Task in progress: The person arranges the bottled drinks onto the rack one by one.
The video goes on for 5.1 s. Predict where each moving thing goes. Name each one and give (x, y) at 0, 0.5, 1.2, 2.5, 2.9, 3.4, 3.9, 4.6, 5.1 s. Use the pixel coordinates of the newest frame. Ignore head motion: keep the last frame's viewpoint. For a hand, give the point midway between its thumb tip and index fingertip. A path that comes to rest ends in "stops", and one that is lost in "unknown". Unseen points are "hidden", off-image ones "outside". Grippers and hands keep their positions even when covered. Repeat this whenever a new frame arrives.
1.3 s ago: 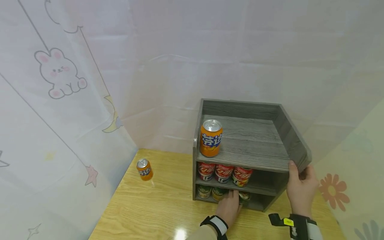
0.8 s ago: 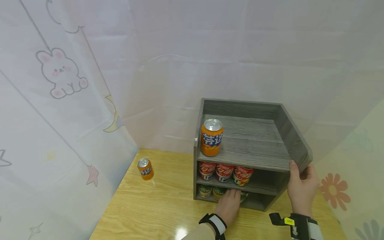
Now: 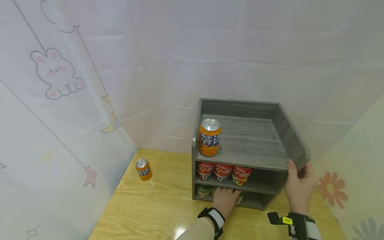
left hand: (244, 194) (243, 197) (236, 202) (165, 188) (152, 171) (146, 154) (146, 148) (151, 161) (148, 165)

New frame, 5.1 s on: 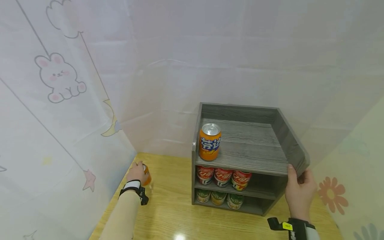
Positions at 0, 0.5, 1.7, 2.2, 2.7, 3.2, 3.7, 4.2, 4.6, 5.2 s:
orange Fanta can: (146, 175) (150, 177) (157, 186) (159, 177) (161, 166) (161, 152) (165, 133) (170, 120) (177, 110) (199, 96)
left hand: (148, 169) (155, 172) (161, 183) (165, 173) (167, 161) (168, 147) (170, 129) (174, 116) (181, 105) (203, 93)

